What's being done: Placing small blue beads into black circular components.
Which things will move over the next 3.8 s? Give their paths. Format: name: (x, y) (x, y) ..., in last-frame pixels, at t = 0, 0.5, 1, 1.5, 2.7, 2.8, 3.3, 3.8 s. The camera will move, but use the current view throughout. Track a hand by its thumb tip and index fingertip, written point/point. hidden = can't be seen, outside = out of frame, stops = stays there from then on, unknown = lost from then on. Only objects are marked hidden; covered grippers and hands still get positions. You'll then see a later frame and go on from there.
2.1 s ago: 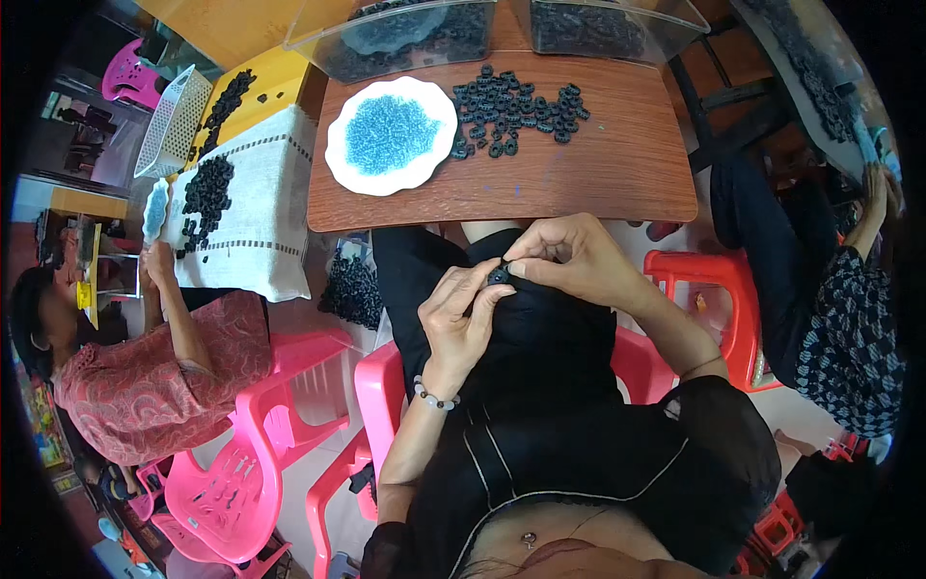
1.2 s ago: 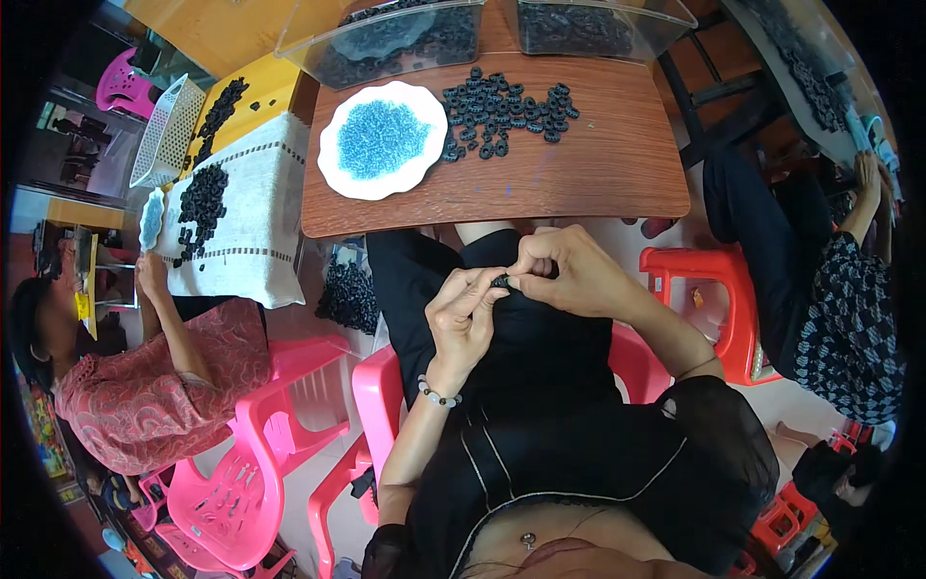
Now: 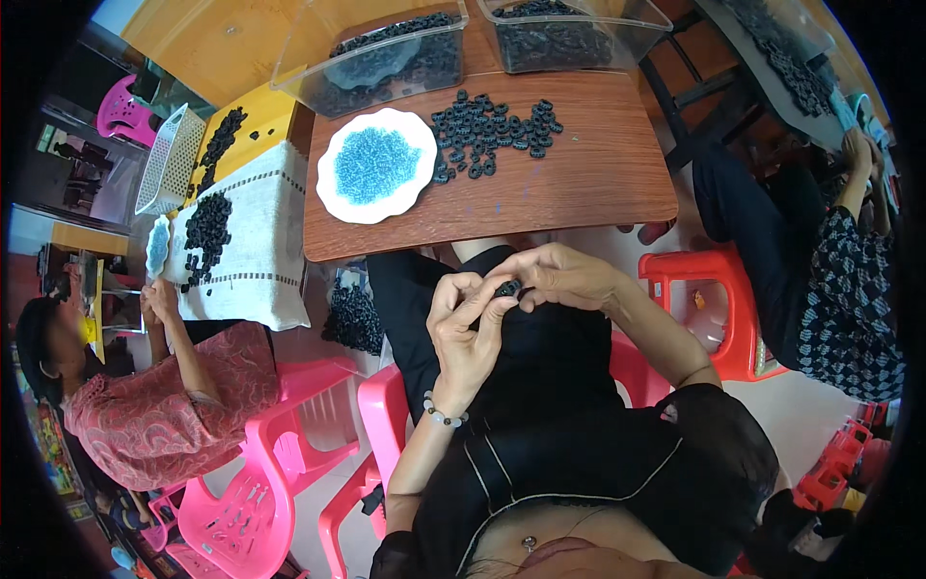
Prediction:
black ring assembly: (508, 289) (521, 294) (520, 289) (521, 279) (480, 287) (481, 286) (534, 18) hidden
left hand: (514, 298)/(506, 277) (520, 303)/(517, 277) (522, 302)/(518, 276) (519, 293)/(514, 270) (491, 295)/(472, 277) (494, 295)/(473, 275) (491, 299)/(486, 291) (497, 299)/(492, 297)
right hand: (528, 274)/(493, 280) (536, 283)/(495, 298) (533, 274)/(503, 301) (522, 275)/(515, 291) (483, 283)/(493, 278) (481, 279)/(492, 276) (534, 13)/(549, 15) (529, 90)/(531, 82)

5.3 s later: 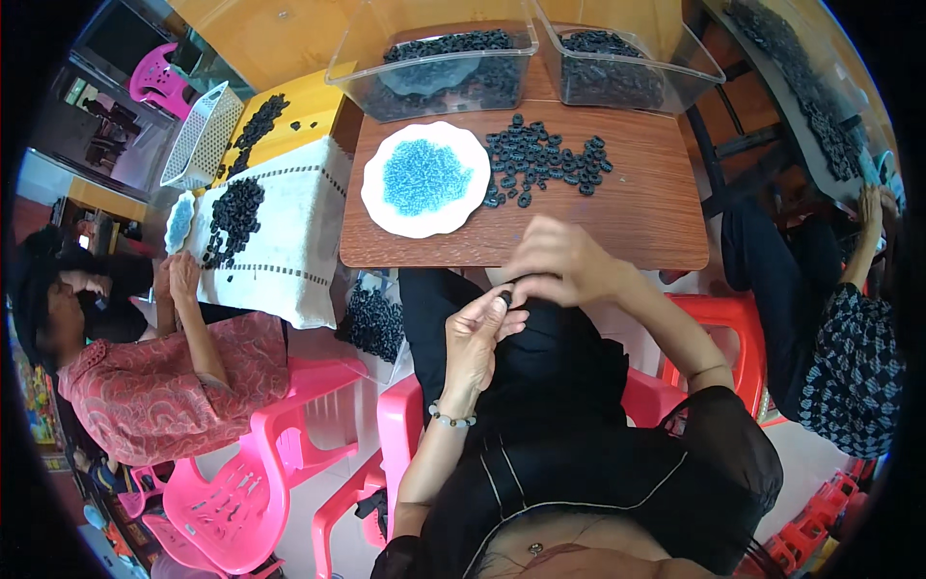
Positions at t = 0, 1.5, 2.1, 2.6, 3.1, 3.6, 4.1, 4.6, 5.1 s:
black circular component: (505, 298) (470, 287) (470, 276) hidden hidden hidden hidden (472, 278) (476, 283)
small blue bead: hidden hidden (460, 180) (444, 165) (440, 175) (455, 168) (465, 173) (486, 270) (500, 294)
left hand: (500, 299)/(513, 288) (464, 291)/(475, 276) (462, 280)/(476, 261) (436, 189)/(419, 169) (433, 187)/(430, 176) (430, 179)/(420, 174) (422, 181)/(417, 180) (454, 285)/(482, 255) (453, 284)/(483, 273)
right hand: (520, 293)/(512, 277) (464, 164)/(463, 160) (467, 185)/(466, 183) (446, 168)/(446, 171) (441, 178)/(442, 178) (457, 168)/(457, 163) (470, 176)/(470, 172) (500, 267)/(497, 260) (513, 288)/(513, 280)

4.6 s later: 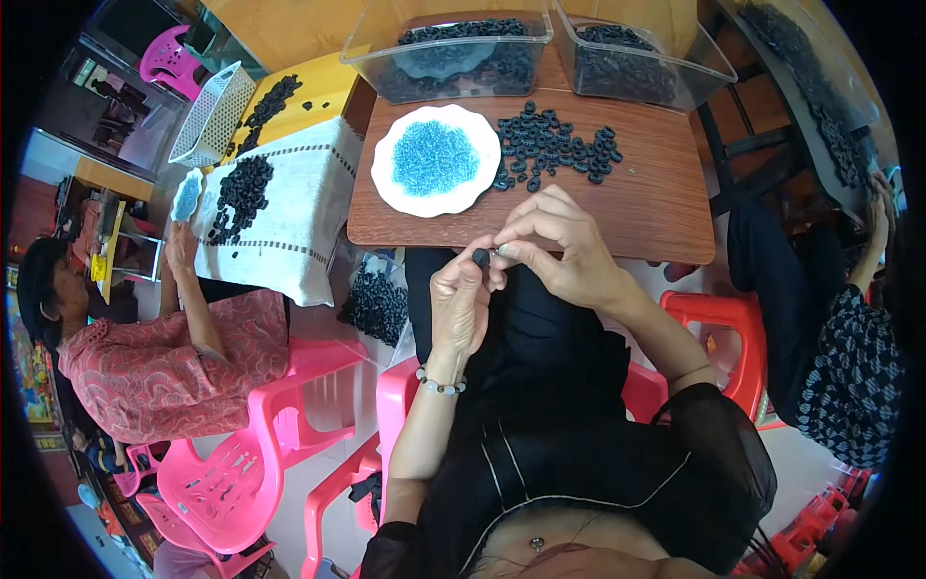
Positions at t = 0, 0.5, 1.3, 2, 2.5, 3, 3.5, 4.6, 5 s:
black circular component: (480, 258) (484, 264) (494, 273) (517, 280) (518, 290) (520, 296) stops
small blue bead: (495, 249) (508, 273) hidden hidden hidden hidden hidden hidden hidden
left hand: (462, 263)/(491, 236) (461, 263)/(491, 255) (479, 269)/(504, 262) (497, 282)/(506, 268) (507, 287)/(519, 276) (506, 293)/(524, 289) (513, 310)/(531, 305) (521, 308)/(522, 287) (529, 310)/(523, 285)
right hand: (509, 247)/(506, 240) (521, 269)/(521, 260) (514, 274)/(512, 263) (529, 287)/(532, 271) (529, 301)/(532, 281) (533, 307)/(528, 287) (534, 309)/(531, 298) (566, 193)/(561, 186) (552, 271)/(544, 264)

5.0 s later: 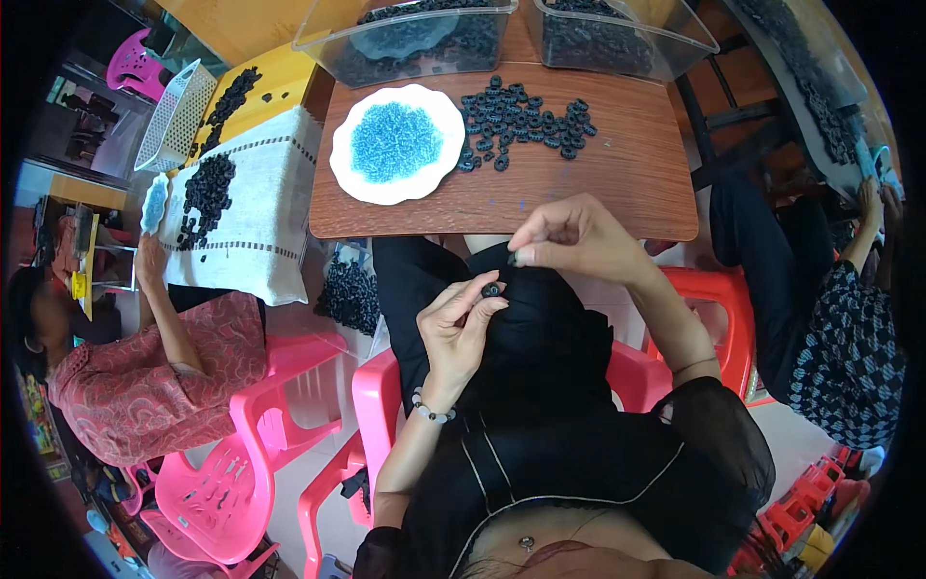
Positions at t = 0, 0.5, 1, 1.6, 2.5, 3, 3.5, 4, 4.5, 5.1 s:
black circular component: (491, 289) (495, 292) (499, 298) (505, 303) (505, 290) (502, 292) (523, 297) (536, 304) (530, 300) (524, 296)
black circular component: (514, 259) (505, 288) (505, 294) (509, 302) (513, 286) (508, 287) (531, 293) (542, 301) (534, 294) (525, 286)
left hand: (501, 298)/(494, 272) (506, 300)/(497, 278) (508, 304)/(501, 284) (509, 308)/(505, 293) (518, 300)/(510, 282) (512, 300)/(504, 282) (528, 307)/(524, 282) (538, 315)/(539, 291) (535, 314)/(535, 293) (533, 313)/(517, 285)
right hand: (523, 256)/(514, 248) (516, 289)/(516, 284) (512, 296)/(517, 291) (521, 304)/(527, 300) (530, 279)/(521, 270) (539, 280)/(533, 278) (555, 275)/(507, 296) (558, 291)/(513, 313) (548, 298)/(506, 315) (551, 246)/(512, 304)

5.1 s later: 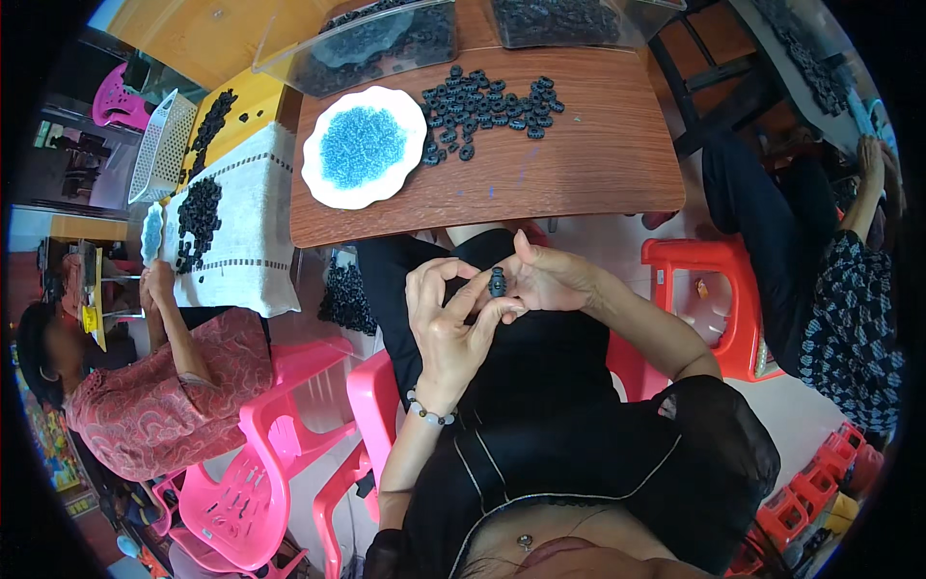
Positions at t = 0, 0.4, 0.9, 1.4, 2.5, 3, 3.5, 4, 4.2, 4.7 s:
black circular component: (498, 285) (496, 283) (497, 286) (523, 162) hidden hidden hidden hidden hidden hidden
black circular component: (498, 275) (496, 274) (497, 283) (524, 159) hidden hidden hidden hidden hidden hidden
black circular component: (466, 152) (466, 152) (466, 152) (466, 152) (464, 152) (465, 173) (471, 270) (470, 293) (456, 300) (440, 286)
left hand: (510, 302)/(489, 275) (513, 301)/(484, 274) (514, 299)/(488, 271) (497, 293)/(485, 278) (498, 297)/(494, 295) (468, 269)/(474, 262) (461, 274)/(484, 268) (460, 296)/(480, 287) (451, 299)/(469, 285) (439, 278)/(454, 267)
right hand: (521, 231)/(488, 294) (513, 237)/(503, 276) (498, 277)/(504, 272) (526, 151)/(529, 151) (480, 159)/(471, 142) (480, 179)/(475, 169) (485, 277)/(470, 265) (482, 298)/(463, 286) (457, 285)/(442, 265) (399, 136)/(401, 129)

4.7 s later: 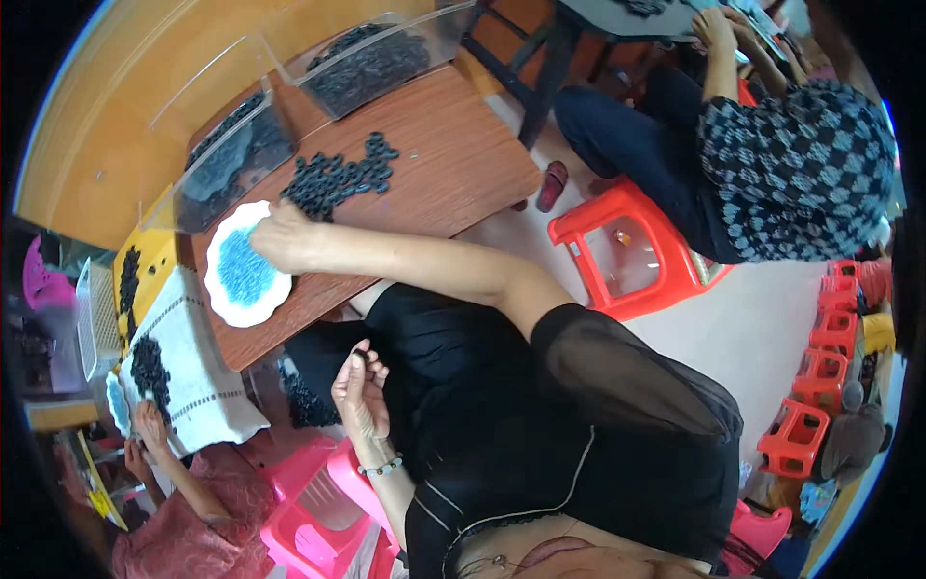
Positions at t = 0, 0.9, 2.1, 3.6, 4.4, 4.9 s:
black circular component: (360, 356) (325, 347) (292, 349) hidden hidden (371, 352)
small blue bead: hidden (252, 239) (294, 336) hidden hidden hidden
left hand: (357, 350)/(367, 335) (317, 347)/(324, 330) (294, 353)/(300, 322) (344, 332)/(356, 310) (369, 354)/(374, 328) (368, 355)/(380, 325)
right hand: (278, 242)/(278, 235) (263, 235)/(254, 234) (295, 325)/(280, 313) (365, 334)/(365, 323) (383, 363)/(375, 354) (350, 214)/(345, 201)

